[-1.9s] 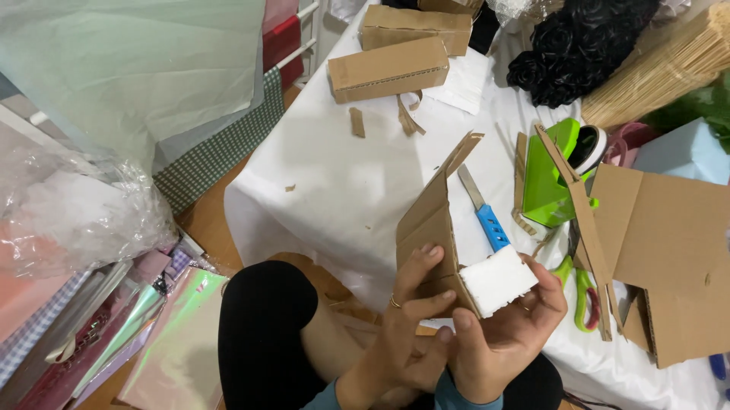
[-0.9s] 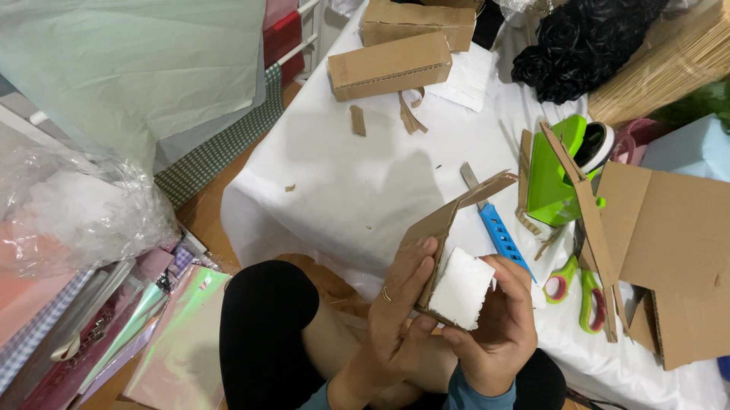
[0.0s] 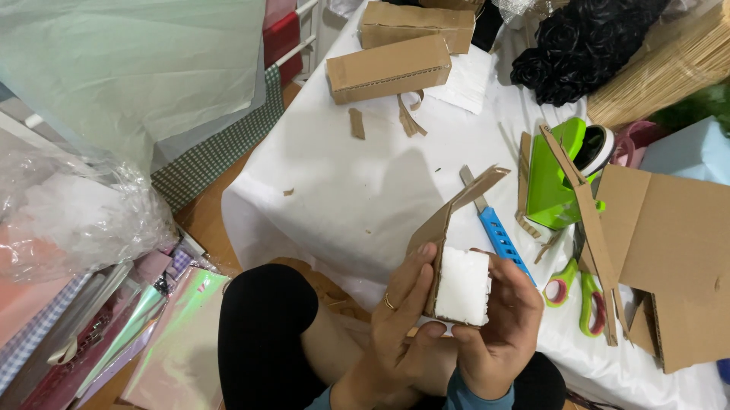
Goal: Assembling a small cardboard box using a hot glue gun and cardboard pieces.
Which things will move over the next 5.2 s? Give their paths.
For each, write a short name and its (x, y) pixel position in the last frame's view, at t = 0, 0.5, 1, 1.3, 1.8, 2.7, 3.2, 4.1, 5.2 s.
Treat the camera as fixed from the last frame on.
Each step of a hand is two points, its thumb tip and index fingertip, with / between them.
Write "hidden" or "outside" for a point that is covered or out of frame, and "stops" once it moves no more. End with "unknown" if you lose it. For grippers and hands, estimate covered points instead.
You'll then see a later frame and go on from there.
cardboard box with white foam core: (454, 264) (463, 267) (460, 269) (463, 274) (466, 283) (455, 286) (438, 281) (434, 288) (430, 289)
left hand: (434, 323)/(428, 270) (443, 324)/(445, 283) (449, 327)/(425, 272) (456, 333)/(426, 244) (465, 337)/(437, 254) (459, 342)/(420, 254) (466, 343)/(403, 268) (458, 347)/(393, 273) (448, 331)/(430, 294)
right hand: (462, 331)/(502, 268) (488, 329)/(489, 292) (487, 330)/(490, 291) (488, 330)/(487, 293) (495, 327)/(485, 284) (475, 334)/(539, 271) (463, 317)/(472, 295) (461, 330)/(477, 326) (463, 331)/(485, 330)

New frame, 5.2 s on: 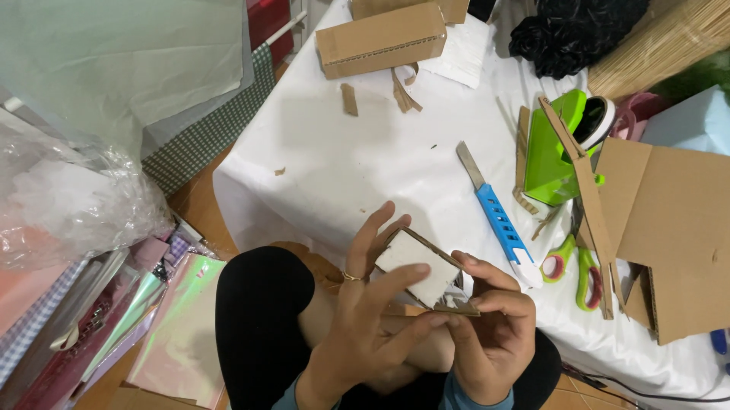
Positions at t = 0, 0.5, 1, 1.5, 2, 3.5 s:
cardboard box with white foam core: (422, 269) (420, 269) (427, 274) (422, 285) (437, 301) (450, 295)
left hand: (440, 311)/(422, 273) (441, 314)/(442, 283) (446, 318)/(445, 296) (448, 332)/(401, 246) (454, 356)/(418, 293) (453, 333)/(461, 269)
right hand: (457, 311)/(479, 309) (470, 310)/(479, 305) (465, 303)/(477, 296) (455, 309)/(453, 315) (459, 344)/(477, 332) (456, 324)/(471, 310)

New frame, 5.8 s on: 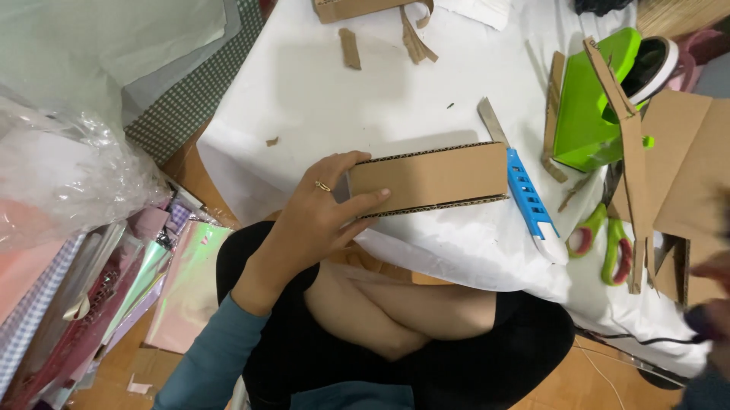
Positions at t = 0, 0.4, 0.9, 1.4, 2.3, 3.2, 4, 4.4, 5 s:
dark blue hot glue gun: hidden (497, 255) (493, 256) (479, 246) (492, 250) (532, 250) (561, 246) (568, 244) (576, 242)
right hand: (667, 307)/(664, 263) (503, 276)/(490, 252) (501, 278)/(489, 257) (478, 273)/(479, 257) (490, 279)/(490, 271) (518, 278)/(516, 271) (543, 271)/(544, 268) (548, 273)/(551, 268) (558, 272)/(555, 265)

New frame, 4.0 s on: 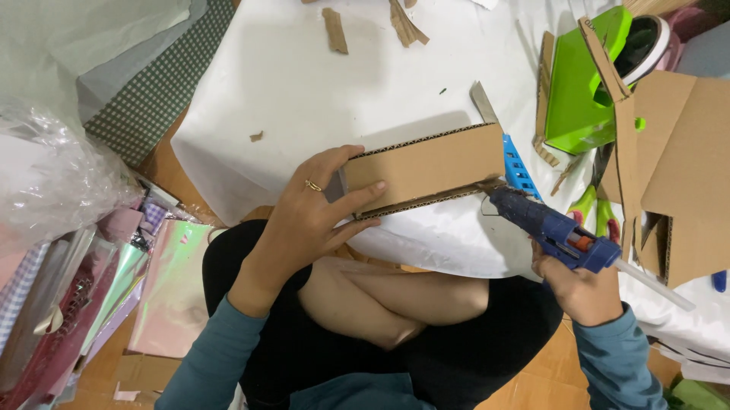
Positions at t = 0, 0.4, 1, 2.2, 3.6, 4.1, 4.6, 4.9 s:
cardboard box with white foam core: (423, 171) (423, 171) (423, 172) (423, 170) (441, 153) (439, 149) (404, 152) (409, 159)
dark blue hot glue gun: (554, 229) (563, 228) (572, 225) (578, 226) outside outside hidden hidden
left hand: (381, 214)/(382, 185) (380, 214)/(382, 185) (380, 214)/(381, 185) (379, 209)/(382, 183) (393, 186)/(396, 161) (395, 183)/(396, 160) (357, 192)/(360, 169) (358, 196)/(363, 166)
right hand: (537, 255)/(539, 252) (544, 257)/(547, 252) (554, 256)/(550, 249) (557, 258)/(553, 244) outside (711, 311)/outside unknown

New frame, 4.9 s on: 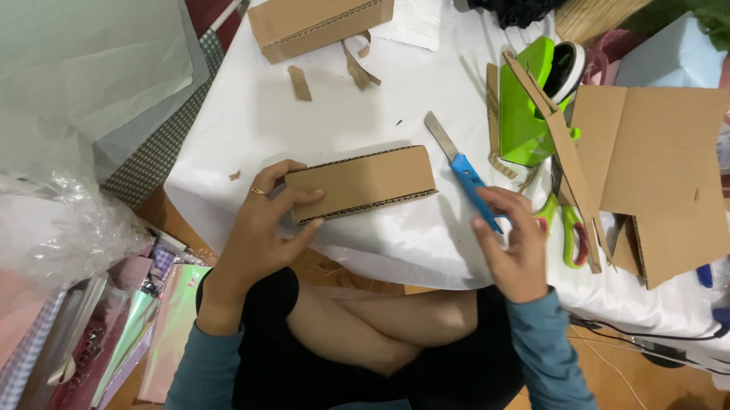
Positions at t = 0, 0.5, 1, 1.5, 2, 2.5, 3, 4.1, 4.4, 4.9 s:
cardboard box with white foam core: (360, 183) (362, 184) (362, 187) (363, 189) (362, 190) (364, 192) (366, 194) stops
left hand: (318, 220)/(319, 193) (317, 224)/(324, 193) (403, 220)/(396, 167) (415, 211)/(426, 170) (415, 210)/(428, 171) (417, 212)/(431, 174) (414, 223)/(429, 187) (343, 218)/(351, 186) (345, 219)/(349, 189) (349, 210)/(342, 208)
right hand: (480, 220)/(485, 194) (429, 202)/(445, 162) (421, 208)/(439, 162) (416, 214)/(441, 159) (418, 214)/(445, 161) (415, 222)/(442, 156) (412, 230)/(435, 156) (417, 227)/(435, 162) stops

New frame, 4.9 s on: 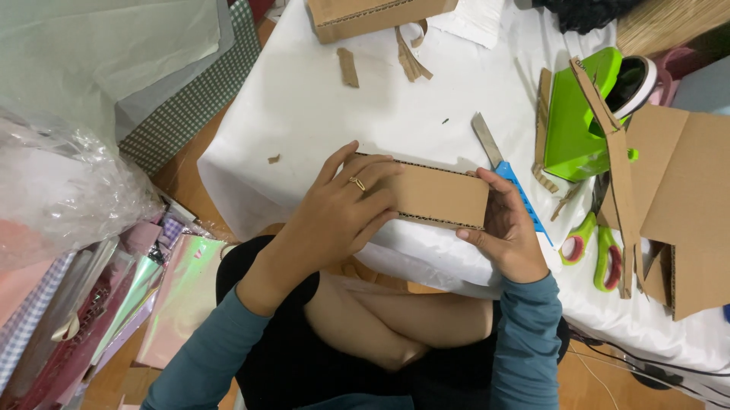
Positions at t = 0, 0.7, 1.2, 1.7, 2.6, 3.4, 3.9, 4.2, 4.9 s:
cardboard box with white foam core: (415, 194) (414, 193) (415, 193) (411, 191) (413, 190) (421, 189) (405, 163) (405, 154) (343, 121)
long cardboard strip: (619, 171) (619, 171) (619, 171) (619, 171) (619, 171) (619, 171) (623, 171) (640, 178) (659, 229)
left hand: (398, 211)/(390, 207) (400, 207)/(388, 205) (389, 204)/(381, 202) (292, 155)/(281, 158) (287, 166)/(286, 187) (371, 216)/(379, 185) (357, 200)/(357, 165) (352, 196)/(346, 161) (296, 189)/(268, 151)
right hand: (454, 234)/(480, 172) (452, 235)/(478, 172) (452, 236)/(479, 173) (451, 236)/(479, 174) (453, 236)/(481, 174) (441, 222)/(444, 207) (655, 216)/(662, 224) (647, 220)/(664, 210) (514, 221)/(531, 193)

